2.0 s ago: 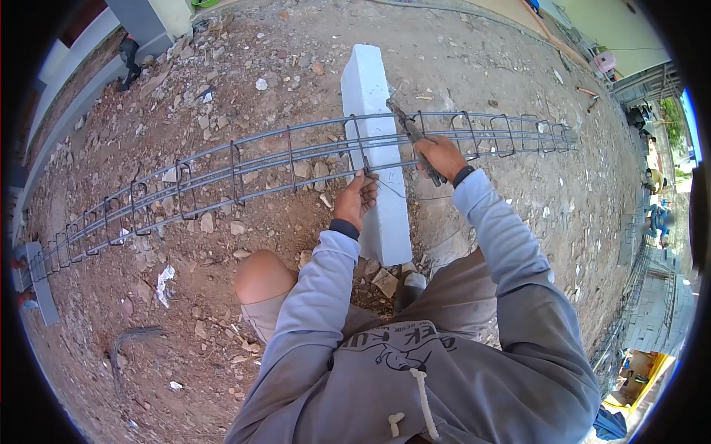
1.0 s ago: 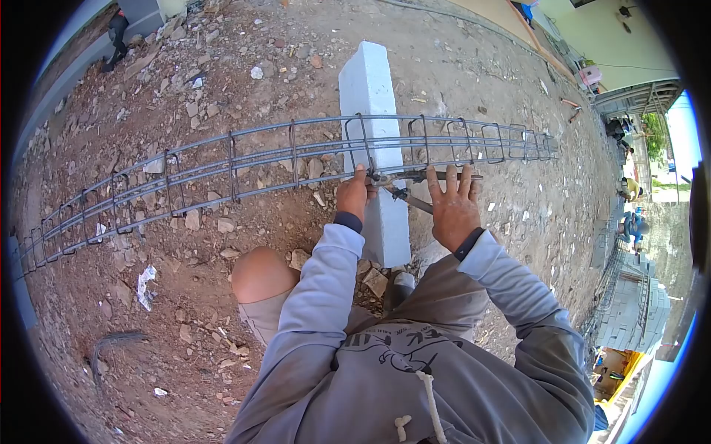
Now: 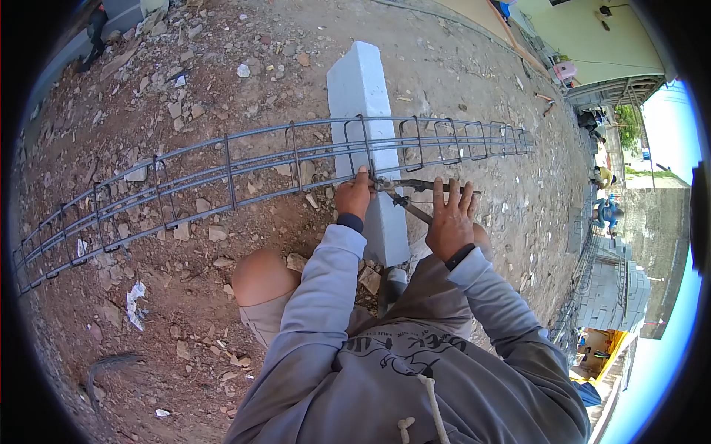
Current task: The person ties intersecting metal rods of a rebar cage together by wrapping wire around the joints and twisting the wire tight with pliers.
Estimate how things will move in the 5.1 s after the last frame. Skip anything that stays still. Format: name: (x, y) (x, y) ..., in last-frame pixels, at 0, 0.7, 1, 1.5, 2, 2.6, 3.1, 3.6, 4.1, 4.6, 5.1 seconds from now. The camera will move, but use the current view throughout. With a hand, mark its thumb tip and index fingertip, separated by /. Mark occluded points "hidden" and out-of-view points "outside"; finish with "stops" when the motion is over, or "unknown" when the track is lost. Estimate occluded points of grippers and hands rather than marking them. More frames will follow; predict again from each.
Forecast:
metal pliers: (416, 194) (414, 197) (412, 197) (422, 201) (419, 198) (422, 180) (429, 179) (431, 164) (419, 144) (431, 178) (432, 174)
left hand: (363, 168)/(372, 187) (364, 168)/(371, 184) (360, 168)/(372, 183) (382, 178)/(389, 193) (396, 171)/(406, 176) (392, 161)/(404, 167) (417, 198)/(419, 161) (421, 174)/(420, 157) (417, 162)/(411, 143) (420, 179)/(419, 159) (418, 178)/(422, 163)
right hand: (438, 222)/(445, 181) (438, 218)/(442, 198) (438, 216)/(441, 199) (429, 217)/(434, 224) (430, 208)/(432, 212) (450, 189)/(446, 173) (447, 193)/(455, 196) (450, 179)/(448, 145) (442, 143)/(442, 136) (447, 196)/(463, 192) (509, 187)/(507, 193)

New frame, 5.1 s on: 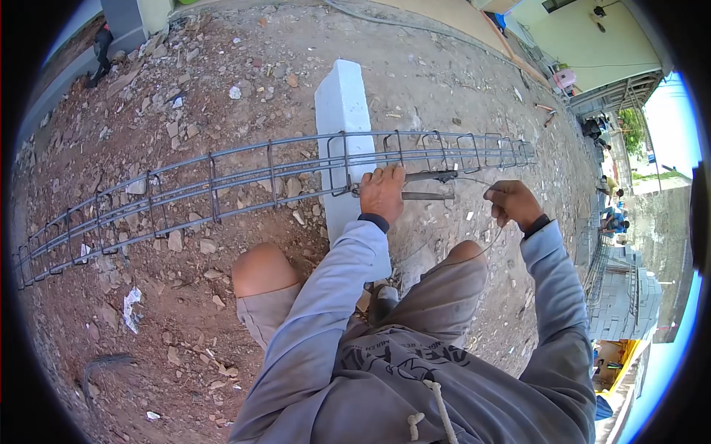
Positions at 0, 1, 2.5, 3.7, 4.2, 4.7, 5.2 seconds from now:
metal pliers: (409, 186) (411, 185) (400, 169) (412, 189) (394, 233) (399, 227) (374, 223)
thin tie wire: (494, 191) (514, 128) hidden (488, 194) (521, 301) (501, 324) (485, 308)
left hand: (395, 191)/(398, 176) (394, 194)/(396, 179) (390, 183)/(389, 165) (399, 196)/(406, 180) (341, 208)/(342, 183) (332, 199)/(327, 186) (328, 196)/(327, 185)
right hand: (490, 195)/(489, 201) (422, 208)/(425, 176) (428, 166)/(419, 143) (429, 195)/(427, 172) (396, 256)/(395, 260) (390, 247)/(388, 254) (376, 248)/(382, 244)

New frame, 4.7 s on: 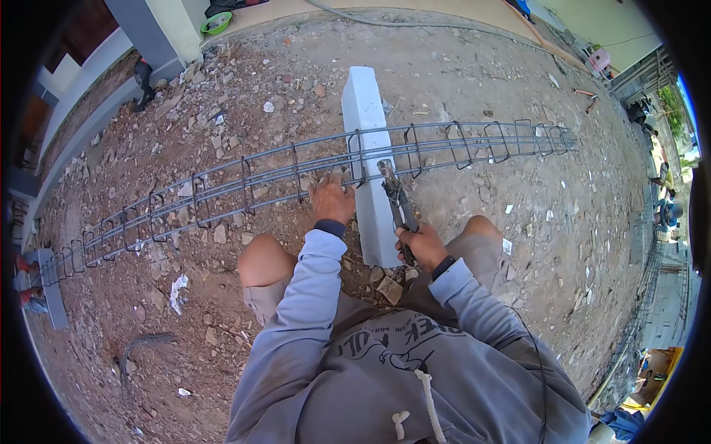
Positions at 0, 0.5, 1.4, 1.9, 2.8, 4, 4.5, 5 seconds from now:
metal pliers: (400, 208) (381, 208) (390, 207) (390, 204) (386, 218) (381, 154) stops
thin tie wire: (518, 315) (504, 298) (512, 290) (508, 289) (516, 251) (428, 219) (372, 244) (365, 289)
left hand: (347, 189)/(342, 178) (344, 187)/(344, 177) (354, 186)/(349, 180) (354, 186)/(347, 176) (375, 216)/(373, 218) (327, 199)/(332, 202) (345, 209)/(352, 214) (351, 238)/(356, 247)
right hand: (398, 230)/(398, 238) (388, 233)/(397, 231) (400, 231)/(407, 227) (395, 229)/(401, 230) (401, 226)/(391, 223) (363, 221)/(354, 211) (380, 256)/(375, 248) (369, 312)/(361, 312)

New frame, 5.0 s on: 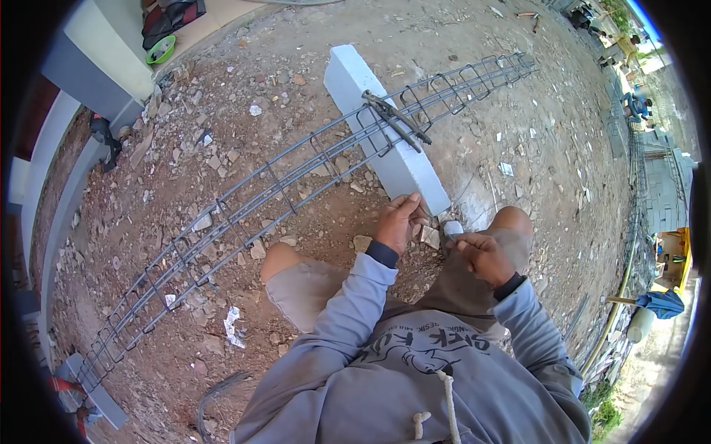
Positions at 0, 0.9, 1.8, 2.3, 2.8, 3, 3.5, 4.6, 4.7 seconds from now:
thin tie wire: (447, 233) (366, 199) (347, 181) (345, 181) (343, 181) (341, 177) (343, 182) hidden hidden
left hand: (415, 197)/(420, 203) (334, 184)/(326, 182) (338, 179)/(328, 168) (335, 180)/(329, 168) (337, 176)/(332, 171) (336, 172)/(336, 171) (343, 182)/(333, 177) (340, 185)/(326, 175) (337, 182)/(323, 173)
right hand: (461, 248)/(453, 252) (382, 209)/(373, 205) (346, 186)/(339, 181) (340, 187)/(334, 185) (339, 184)/(339, 179) (341, 182)/(342, 182) (343, 182)/(342, 181) (338, 181)/(344, 187) (338, 180)/(344, 188)

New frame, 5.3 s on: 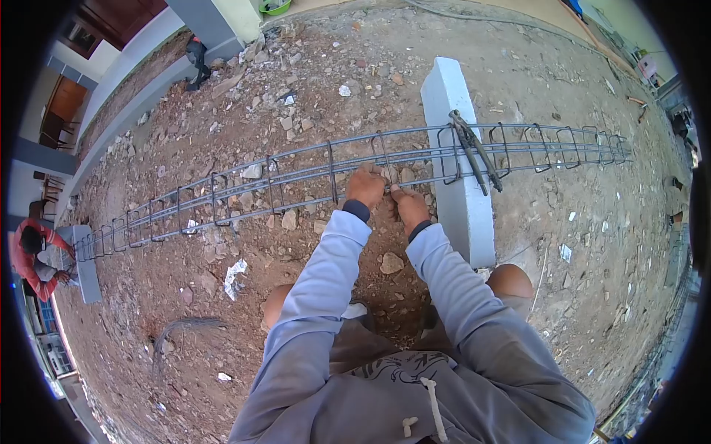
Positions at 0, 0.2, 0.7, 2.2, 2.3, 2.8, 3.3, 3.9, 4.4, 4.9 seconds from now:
metal pliers: (473, 149) (473, 149) (473, 149) (473, 149) (473, 149) (468, 140) (472, 148) (443, 212) (434, 212) (418, 240)
thin tie wire: (390, 192) (389, 191) (387, 190) (401, 187) (399, 195) (446, 229) (447, 230) (407, 199) (404, 203) hidden
left hand: (381, 181)/(375, 172) (380, 181)/(374, 171) (378, 180)/(384, 174) (382, 198)/(392, 191) (384, 198)/(392, 191) (383, 186)/(384, 176) (388, 196)/(396, 195) (394, 200)/(402, 194) (394, 201)/(402, 202) (399, 198)/(418, 199)
right hand: (393, 187)/(389, 199) (393, 185)/(390, 199) (391, 185)/(390, 199) (415, 188)/(418, 185) (409, 205)/(410, 208) (460, 163)/(467, 157) (470, 155)/(476, 153) (449, 234)/(440, 200) (445, 234)/(430, 199) (416, 235)/(406, 252)

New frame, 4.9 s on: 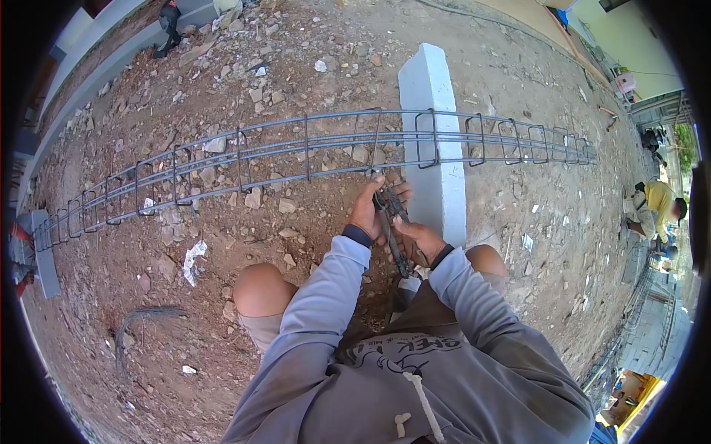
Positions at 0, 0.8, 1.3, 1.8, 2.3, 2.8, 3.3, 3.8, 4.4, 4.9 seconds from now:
metal pliers: (392, 222) (398, 217) (409, 220) (412, 220) (397, 221) (405, 223) (399, 222) (401, 221) (403, 226) (405, 227)
thin tie wire: hidden hidden (445, 256) hidden hidden hidden hidden hidden hidden (420, 278)
left hand: (380, 178)/(397, 180) (389, 180)/(396, 184) (392, 179)/(404, 191) (396, 179)/(403, 186) (390, 179)/(401, 187) (400, 174)/(402, 194) (396, 181)/(393, 202) (388, 181)/(391, 191) (394, 185)/(397, 191) (385, 185)/(387, 194)
right hand: (397, 217)/(384, 234) (392, 245)/(419, 217) (416, 238)/(405, 243) (415, 246)/(434, 222) (406, 228)/(395, 243) (401, 245)/(417, 232) (391, 243)/(390, 252) (396, 248)/(412, 242) (398, 233)/(392, 249) (404, 232)/(395, 249)

